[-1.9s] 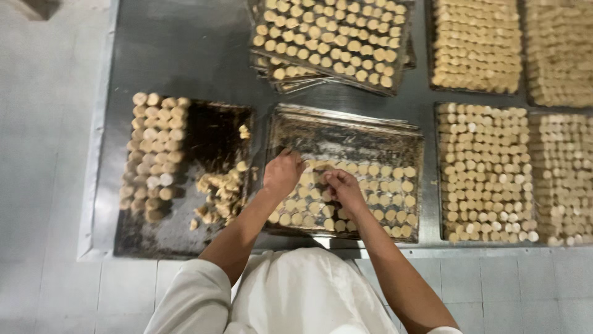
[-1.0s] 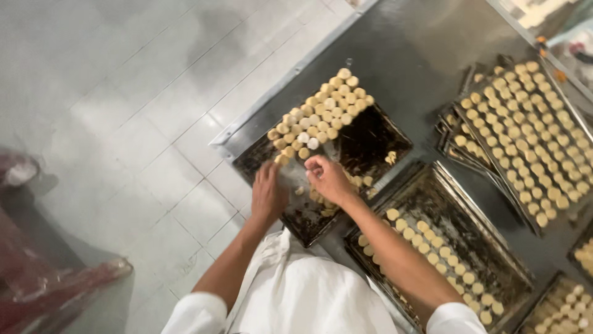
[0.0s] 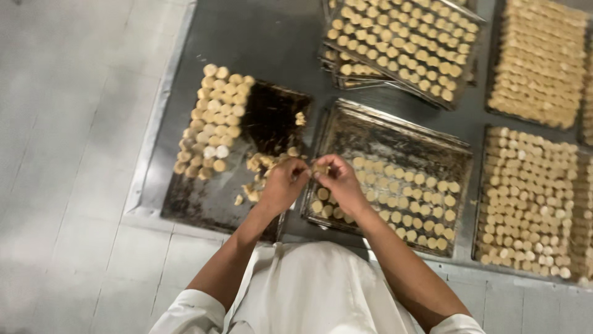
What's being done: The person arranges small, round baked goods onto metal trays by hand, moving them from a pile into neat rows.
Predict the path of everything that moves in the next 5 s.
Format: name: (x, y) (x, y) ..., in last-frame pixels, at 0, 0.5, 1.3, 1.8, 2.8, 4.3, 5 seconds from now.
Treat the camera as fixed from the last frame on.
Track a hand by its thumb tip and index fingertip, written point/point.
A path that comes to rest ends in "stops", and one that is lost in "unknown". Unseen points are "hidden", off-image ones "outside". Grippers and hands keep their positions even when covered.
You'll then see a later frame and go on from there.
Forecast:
stack of round dough discs: (318, 171) (343, 180) (364, 170) (359, 162) (346, 145) (387, 154) (411, 161)
left hand: (307, 172)/(306, 169) (330, 177)/(329, 178) (342, 154)/(346, 155) (346, 160)/(344, 158) (338, 146)/(337, 147) (374, 156)/(369, 158) (384, 159)/(377, 158)
right hand: (315, 174)/(316, 164) (346, 183)/(344, 174) (367, 169)/(365, 163) (348, 165)/(350, 156) (343, 151)/(342, 151) (374, 161)/(375, 153) (395, 167)/(398, 159)

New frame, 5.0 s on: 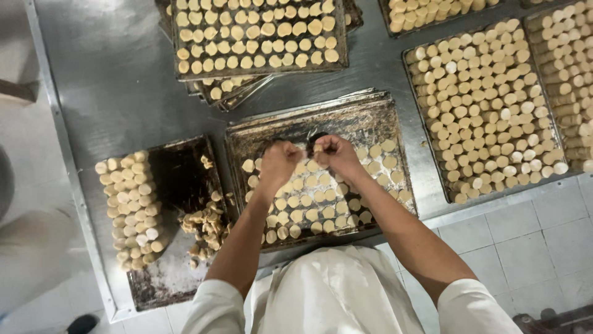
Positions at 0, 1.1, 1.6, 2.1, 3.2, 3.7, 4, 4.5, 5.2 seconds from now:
stack of round dough discs: (319, 149) (330, 146) (354, 137) (352, 138) hidden hidden hidden hidden hidden
stack of round dough discs: hidden hidden hidden hidden hidden (117, 255) (117, 255) (130, 246) (143, 263)
left hand: (301, 154)/(297, 155) (323, 146)/(322, 146) (328, 142)/(322, 145) (342, 135)/(341, 135) (342, 138)/(349, 127) (275, 188)/(270, 173) (187, 236)/(172, 227) (146, 249)/(122, 238) (162, 259)/(148, 257)
right hand: (317, 156)/(316, 146) (332, 145)/(330, 149) (352, 136)/(348, 129) (352, 137)/(354, 135) (370, 137)/(371, 126) (292, 177)/(290, 169) (254, 211)/(251, 202) (248, 219)/(245, 212) (268, 215)/(264, 208)

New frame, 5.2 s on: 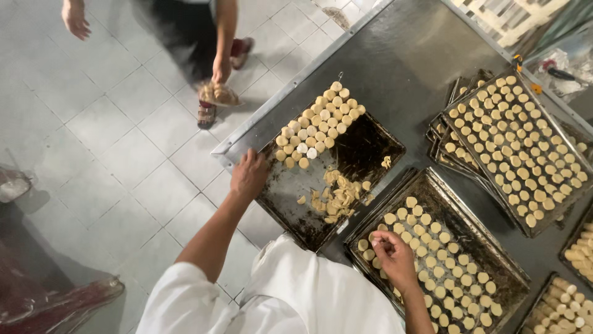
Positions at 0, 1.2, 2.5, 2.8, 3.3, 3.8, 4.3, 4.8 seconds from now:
stack of round dough discs: (262, 158) (401, 225) (509, 302) (522, 297) (522, 299) (519, 297) (517, 292) (512, 289)
left hand: (267, 169)/(262, 158) (376, 203)/(375, 206) (497, 272)/(493, 271) (517, 285)/(513, 284) (512, 289)/(517, 280) (512, 291)/(507, 289) (515, 288)/(512, 286) (504, 283)/(503, 279)
right hand: (374, 243)/(373, 236) (403, 226)/(403, 217) (502, 298)/(503, 296) (500, 293)/(506, 289) (506, 298)/(516, 293) (506, 296)/(503, 297) (500, 290)/(495, 291) (497, 286)/(491, 286)

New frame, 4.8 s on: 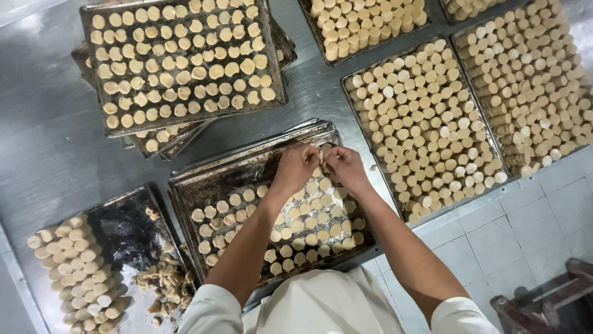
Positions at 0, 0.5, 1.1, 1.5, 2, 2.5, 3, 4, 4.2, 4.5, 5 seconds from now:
stack of round dough discs: (324, 157) (327, 162) (308, 165) (295, 171) (283, 170) (289, 170) (283, 178) (280, 176) (281, 181) (290, 177) (289, 179)
left hand: (318, 158)/(317, 154) (300, 160)/(292, 161) (288, 167)/(290, 174) (287, 171)/(287, 168) (272, 176)/(276, 175) (275, 177)/(274, 173) (276, 180)/(278, 179) (262, 176)/(260, 173) (276, 179)/(276, 175) (256, 170)/(263, 171) (247, 188)/(240, 167)
right hand: (325, 155)/(324, 160) (325, 162)/(326, 156) (309, 169)/(305, 159) (299, 173)/(295, 163) (285, 172)/(284, 171) (292, 171)/(285, 162) (286, 174)/(289, 175) (288, 172)/(282, 171) (287, 178)/(279, 176) (292, 173)/(290, 173) (290, 178)/(291, 178)

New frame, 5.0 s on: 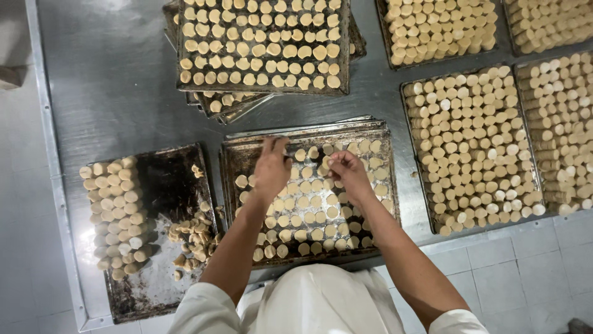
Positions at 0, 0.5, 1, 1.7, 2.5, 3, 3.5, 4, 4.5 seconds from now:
stack of round dough discs: (328, 162) (321, 162) (314, 164) (317, 173) hidden hidden hidden hidden hidden
stack of round dough discs: hidden hidden hidden hidden (76, 186) (76, 186) (76, 186) (110, 175) (222, 192)
left hand: (286, 162)/(283, 141) (283, 157)/(285, 155) (309, 164)/(309, 163) (284, 160)/(289, 163) (176, 239)/(168, 234) (165, 252)/(157, 246) (168, 235)/(164, 226) (140, 163)/(136, 157) (238, 183)/(237, 167)
right hand: (329, 161)/(330, 162) (325, 161)/(326, 160) (318, 162)/(317, 166) (321, 166)/(319, 170) outside outside (171, 278)/(165, 269) (255, 267)/(255, 250) (259, 199)/(260, 187)

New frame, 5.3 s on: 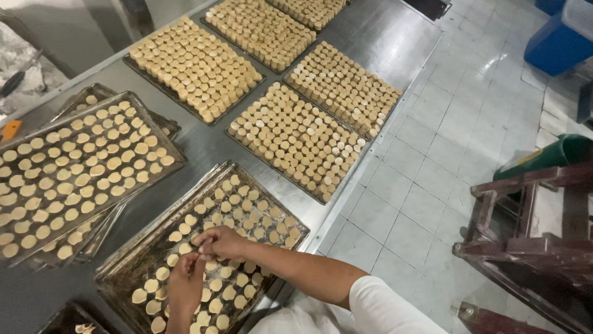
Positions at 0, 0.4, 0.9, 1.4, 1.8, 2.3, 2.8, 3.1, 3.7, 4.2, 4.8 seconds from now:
stack of round dough discs: (198, 252) (193, 260) (186, 255) (174, 254) (160, 262) (157, 266) (150, 275) (154, 272) (144, 283) (154, 285) hidden
left hand: (202, 260)/(200, 261) (196, 260)/(188, 277) (173, 273)/(177, 272) (179, 259)/(175, 262) (173, 263)/(169, 264) (171, 271)/(170, 269) (163, 279)/(163, 282) (143, 292)/(148, 291) (155, 285)/(157, 284) (139, 300)/(131, 295) outside
right hand: (202, 249)/(196, 245) (199, 255)/(199, 255) (201, 250)/(201, 251) (192, 250)/(195, 253) (188, 255)/(185, 258) (178, 265)/(175, 257) (173, 273)/(169, 268) (172, 265)/(167, 264) (165, 278)/(167, 271) (177, 276)/(176, 273) (314, 224)/(315, 219)

